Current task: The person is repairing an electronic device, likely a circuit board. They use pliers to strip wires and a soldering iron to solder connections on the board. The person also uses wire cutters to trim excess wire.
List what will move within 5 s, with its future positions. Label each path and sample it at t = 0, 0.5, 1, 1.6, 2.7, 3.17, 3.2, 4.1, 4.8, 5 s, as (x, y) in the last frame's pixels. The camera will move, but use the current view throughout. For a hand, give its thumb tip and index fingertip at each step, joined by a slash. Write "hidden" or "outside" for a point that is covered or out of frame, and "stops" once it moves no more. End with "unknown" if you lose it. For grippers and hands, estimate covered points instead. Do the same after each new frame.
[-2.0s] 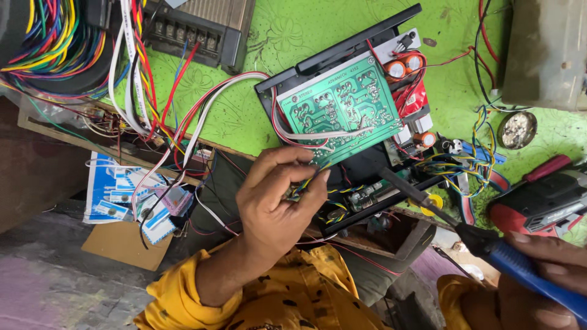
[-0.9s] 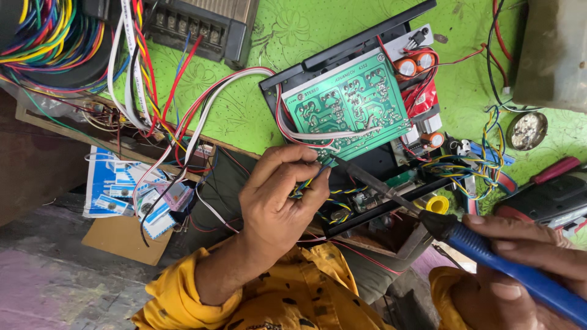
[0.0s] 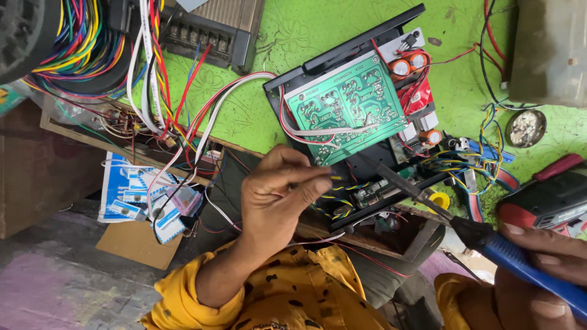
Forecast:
blue-handled soldering iron: (486, 242) (463, 238) (450, 228) (448, 226) (482, 233) (464, 228) (464, 227) (464, 215) (468, 219) (467, 219)
twisted yellow, blue and black wires: (323, 191) (299, 180) (301, 181) (300, 180) (338, 204) (341, 207) (340, 207) (336, 169) stops
left hand: (326, 183)/(325, 171) (321, 163)/(308, 162) (321, 165)/(310, 160) (321, 166)/(311, 162) (347, 147)/(343, 143) (349, 154)/(343, 152) (348, 154)/(342, 152) (349, 154)/(341, 154) (350, 152)/(344, 149) (349, 154)/(344, 148)
right hand: (549, 283)/(543, 259) (510, 279)/(522, 261) (489, 260)/(501, 252) (488, 259)/(498, 250) (530, 279)/(532, 265) (502, 260)/(509, 248) (501, 258)/(508, 246) (502, 249)/(517, 224) (507, 256)/(509, 235) (504, 253)/(509, 234)

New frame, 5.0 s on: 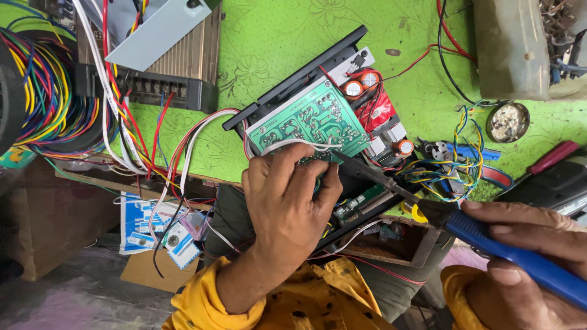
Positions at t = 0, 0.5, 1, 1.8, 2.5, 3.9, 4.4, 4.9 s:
blue-handled soldering iron: (458, 223) (459, 222) (462, 224) (460, 224) (466, 229) (554, 271) stops
twisted yellow, blue and black wires: (317, 186) (319, 185) (319, 185) (318, 185) (319, 185) (312, 218) stops
left hand: (331, 170)/(322, 166) (333, 170)/(323, 166) (334, 169)/(323, 168) (332, 168)/(321, 167) (332, 168)/(322, 166) (319, 155)/(302, 141) (250, 194)/(235, 184) (337, 151)/(320, 129)
right hand: (496, 257)/(504, 234) (502, 257)/(509, 231) (502, 258)/(509, 236) (502, 260)/(510, 235) (514, 280)/(516, 240) outside/(584, 290) outside outside

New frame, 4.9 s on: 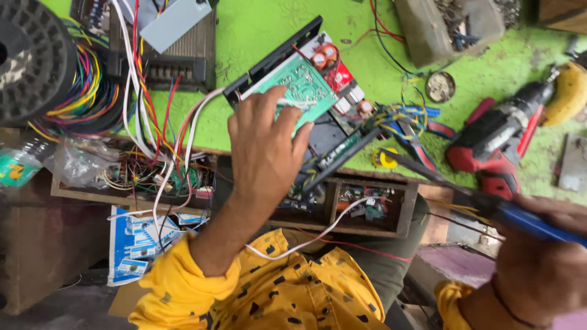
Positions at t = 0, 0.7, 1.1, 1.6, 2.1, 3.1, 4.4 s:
blue-handled soldering iron: (504, 211) (434, 173) (434, 174) (430, 167) (447, 167) hidden (476, 256)
twisted yellow, blue and black wires: (307, 170) (306, 170) (306, 170) (308, 170) (307, 168) (311, 172) (287, 145)
left hand: (312, 130)/(296, 111) (312, 147)/(304, 140) (314, 147)/(304, 141) (314, 148)/(305, 139) (310, 165)/(308, 151) (309, 141)/(301, 142) (272, 144)/(275, 148)
right hand: (578, 253)/(549, 232) (492, 189)/(480, 180) (490, 187)/(479, 179) (480, 178)/(479, 171) (388, 188)/(403, 141) (468, 206)/(495, 195) (514, 279)/(537, 276)

